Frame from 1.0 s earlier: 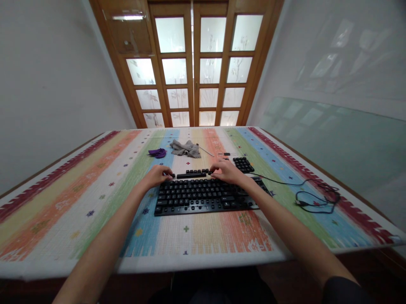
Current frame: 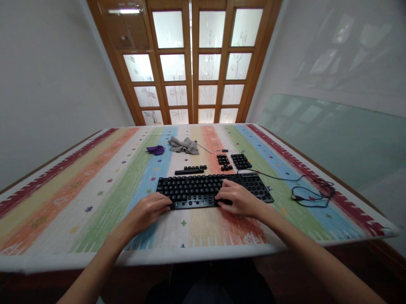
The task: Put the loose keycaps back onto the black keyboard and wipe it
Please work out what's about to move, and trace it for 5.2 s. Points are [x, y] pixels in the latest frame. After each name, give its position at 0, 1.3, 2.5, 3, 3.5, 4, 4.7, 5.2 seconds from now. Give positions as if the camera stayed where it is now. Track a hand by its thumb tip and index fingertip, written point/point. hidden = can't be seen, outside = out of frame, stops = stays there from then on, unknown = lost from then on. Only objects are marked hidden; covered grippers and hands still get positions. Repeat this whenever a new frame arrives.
small black keycap: [170, 205] hidden hidden [162, 204] [160, 204] hidden hidden hidden
left hand: [168, 206]/[172, 206] [166, 207]/[171, 206] [163, 207]/[174, 207] [160, 205]/[164, 202] [160, 203]/[162, 202] [162, 206]/[164, 209] stops

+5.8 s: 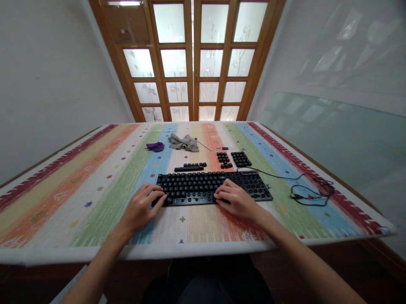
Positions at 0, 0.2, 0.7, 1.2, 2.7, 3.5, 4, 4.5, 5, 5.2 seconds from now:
small black keycap: [185, 165] [185, 165] [185, 165] [185, 164] [191, 196] [189, 196] [189, 196] hidden hidden hidden
small black keycap: [205, 164] [205, 164] [205, 164] [206, 164] [216, 193] [216, 192] [216, 192] [215, 192] [214, 196] hidden
left hand: [164, 197]/[165, 198] [167, 188]/[168, 190] [181, 166]/[181, 166] [185, 164]/[186, 164] [192, 196]/[194, 197] [191, 194]/[193, 196] [190, 194]/[193, 198] [192, 197]/[191, 201] [187, 189]/[190, 191] [184, 174]/[188, 172]
right hand: [217, 199]/[215, 203] [216, 198]/[216, 204] [216, 201]/[216, 205] [209, 165]/[206, 166] [217, 193]/[214, 197] [216, 193]/[213, 196] [216, 192]/[213, 195] [217, 193]/[213, 197] [212, 198]/[214, 202] [211, 184]/[211, 189]

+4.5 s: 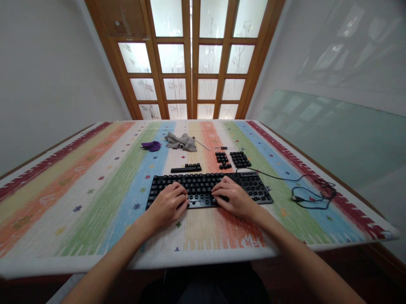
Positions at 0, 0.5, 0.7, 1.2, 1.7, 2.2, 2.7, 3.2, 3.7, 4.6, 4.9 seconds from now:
pair of black keycaps: [188, 165] [188, 165] [188, 165] [188, 165] [188, 165] [188, 165] [189, 165] [190, 170] [197, 195] stops
pair of black keycaps: [196, 165] [196, 165] [196, 165] [196, 165] [196, 164] [196, 163] [197, 162] [203, 188] [202, 196] stops
left hand: [189, 201]/[188, 205] [184, 193]/[187, 195] [181, 176]/[185, 174] [190, 166]/[191, 167] [188, 166]/[191, 168] [188, 166]/[191, 169] [187, 166]/[192, 168] [189, 172]/[191, 173] [196, 198]/[197, 203] stops
right hand: [215, 197]/[211, 201] [211, 201]/[213, 205] [210, 187]/[210, 192] [200, 163]/[197, 164] [197, 165]/[194, 166] [198, 165]/[195, 166] [199, 163]/[198, 160] [205, 192]/[203, 191] [205, 197]/[202, 200] stops

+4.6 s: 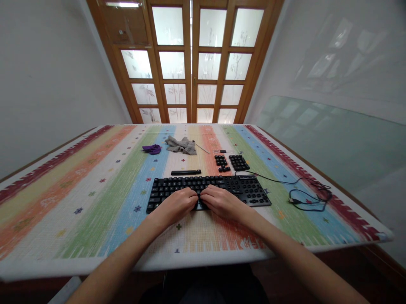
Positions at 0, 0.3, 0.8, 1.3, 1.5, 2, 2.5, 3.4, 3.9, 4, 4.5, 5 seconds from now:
right hand: [203, 201]/[204, 205] [204, 201]/[203, 205] [204, 202]/[202, 206] [204, 199]/[201, 201] [204, 199]/[202, 201] [207, 200]/[205, 202] [207, 200]/[205, 205] [205, 201]/[208, 205] [198, 201]/[196, 204] stops

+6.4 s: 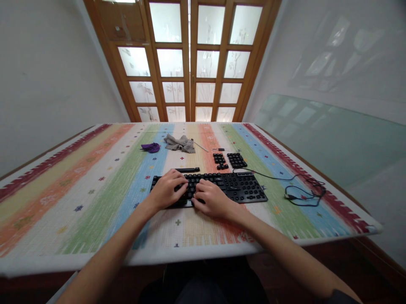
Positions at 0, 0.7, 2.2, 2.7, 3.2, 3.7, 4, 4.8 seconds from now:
long black spacebar keycap: [186, 170] [183, 167] [194, 201] stops
left hand: [187, 184]/[189, 186] [180, 169]/[183, 170] [183, 203]/[190, 204] [183, 203]/[191, 204] [181, 202]/[190, 204] [181, 205]/[189, 209] [181, 207]/[191, 208] [177, 205]/[189, 206]
right hand: [193, 199]/[198, 204] [199, 171]/[197, 170] [206, 203]/[204, 205] [207, 201]/[205, 205] [209, 200]/[208, 208] [209, 202]/[205, 206] stops

